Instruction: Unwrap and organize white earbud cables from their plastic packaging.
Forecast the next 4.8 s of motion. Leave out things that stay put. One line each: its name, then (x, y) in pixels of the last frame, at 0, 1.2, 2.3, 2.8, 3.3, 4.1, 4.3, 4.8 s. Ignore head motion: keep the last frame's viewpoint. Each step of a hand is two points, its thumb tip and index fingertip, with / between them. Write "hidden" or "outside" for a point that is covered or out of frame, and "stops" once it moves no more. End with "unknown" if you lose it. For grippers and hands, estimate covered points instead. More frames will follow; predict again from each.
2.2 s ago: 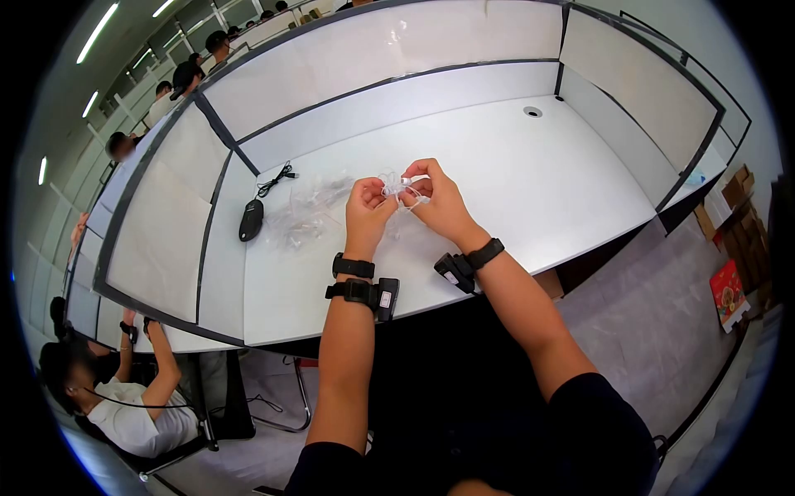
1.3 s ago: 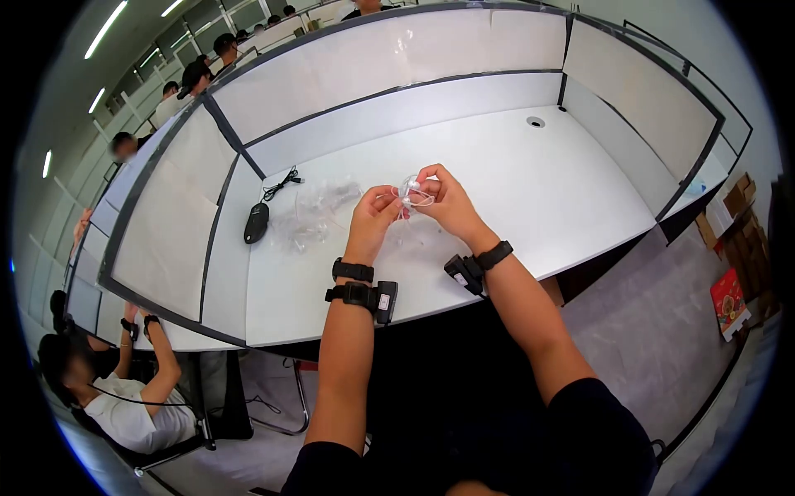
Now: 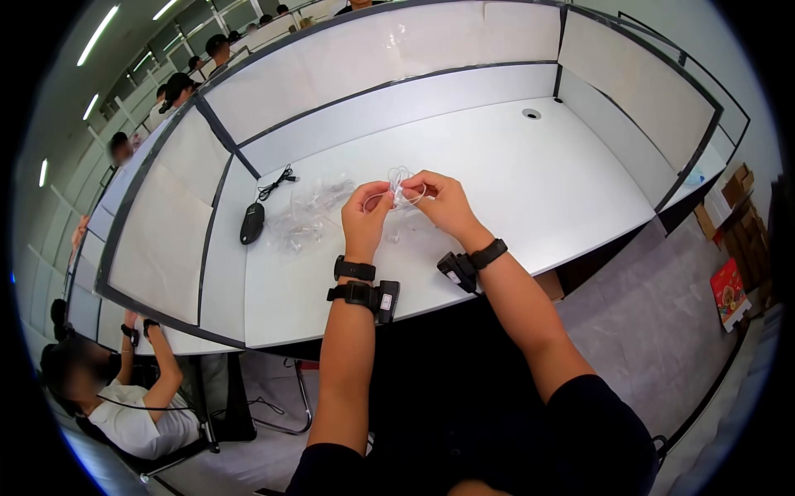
white wired earbuds: (396, 188) (394, 195) (395, 198) (389, 191) (391, 186) (386, 191) (384, 195) (373, 187)
left hand: (389, 193)/(387, 184) (390, 197)/(386, 189) (387, 194)/(384, 189) (382, 191)/(380, 186) (380, 187)/(386, 177) (373, 189)/(377, 185) (371, 188)/(376, 179) (363, 188)/(365, 179)
right hand: (407, 192)/(404, 187) (403, 201)/(400, 191) (407, 200)/(406, 181) (404, 202)/(408, 175) (404, 193)/(407, 169) (419, 179)/(415, 180) (413, 186)/(410, 185) (412, 194)/(409, 196)

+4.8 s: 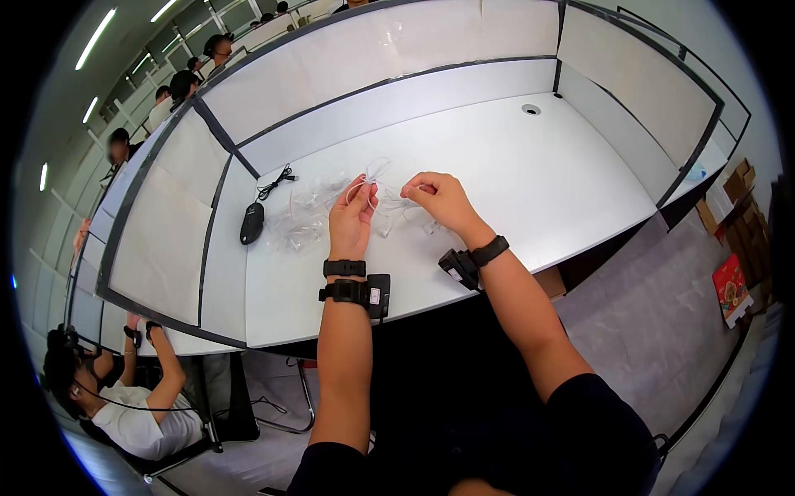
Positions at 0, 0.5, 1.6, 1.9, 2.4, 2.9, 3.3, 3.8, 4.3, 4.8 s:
white wired earbuds: (371, 185) (381, 187) (392, 194) (395, 188) (395, 186) (398, 187) (403, 189) stops
left hand: (362, 187)/(364, 177) (370, 186)/(374, 185) (386, 189)/(389, 187) (386, 190)/(375, 181) (398, 196)/(383, 188) (396, 194)/(389, 181) (395, 195)/(394, 180) (396, 197)/(393, 187) stops

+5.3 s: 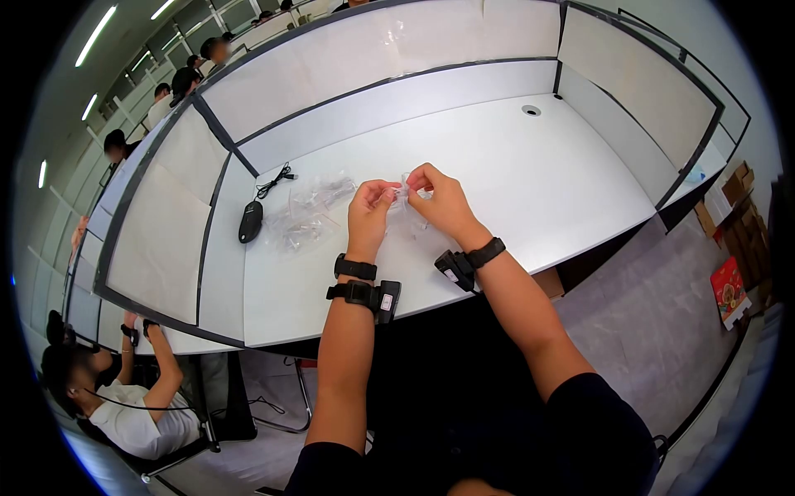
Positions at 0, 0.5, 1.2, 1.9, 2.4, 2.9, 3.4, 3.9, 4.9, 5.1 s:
white wired earbuds: (401, 192) (405, 197) (407, 193) (407, 199) (408, 194) (399, 188) (419, 182) (425, 182) (440, 169) (444, 167)
left hand: (390, 191)/(391, 185) (401, 203)/(398, 199) (405, 206)/(403, 204) (396, 190)/(403, 203) (406, 196)/(411, 208) (347, 184)/(361, 196) (356, 190)/(376, 204) (358, 186)/(375, 200) (363, 193)/(379, 202) (322, 197)/(340, 211)
right hand: (411, 192)/(414, 182) (411, 200)/(414, 187) (414, 193)/(420, 186) (415, 198)/(420, 190) (417, 190)/(421, 184) (424, 182)/(428, 175) (438, 177)/(436, 166) (438, 180)/(429, 173) (441, 166)/(440, 163) (449, 168)/(447, 161)

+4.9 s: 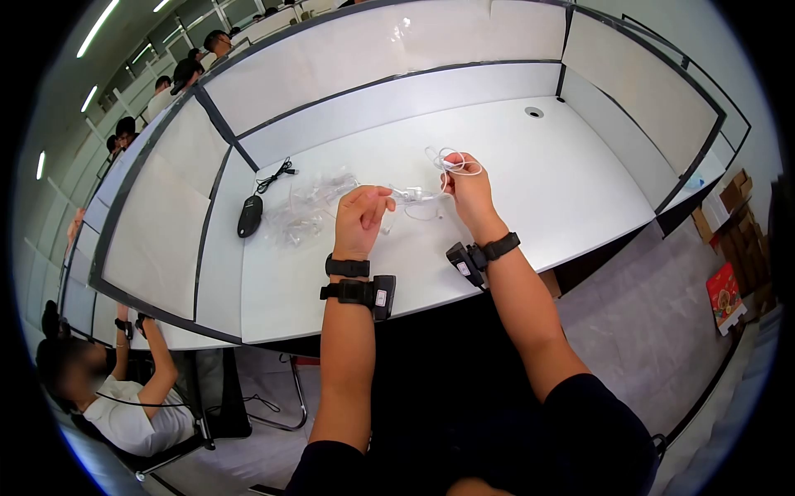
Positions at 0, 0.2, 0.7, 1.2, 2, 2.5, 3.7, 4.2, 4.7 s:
white wired earbuds: (446, 167) (450, 166) (446, 159) (431, 158) (440, 158) (405, 191) (402, 196) (339, 195) (379, 193)
left hand: (369, 189)/(385, 199) (327, 192)/(345, 207) (316, 184)/(328, 165) (404, 244)/(429, 251) (419, 240)/(440, 245) (383, 179)/(386, 173) (407, 196)/(407, 192) (320, 188)/(330, 181) (376, 195)/(377, 180)
right hand: (446, 164)/(445, 161) (454, 166)/(452, 160) (453, 161)/(448, 146) (447, 152)/(440, 142) (454, 157)/(438, 145) (419, 186)/(407, 171) (410, 203)/(417, 198) (422, 204)/(431, 203) (427, 184)/(427, 158)

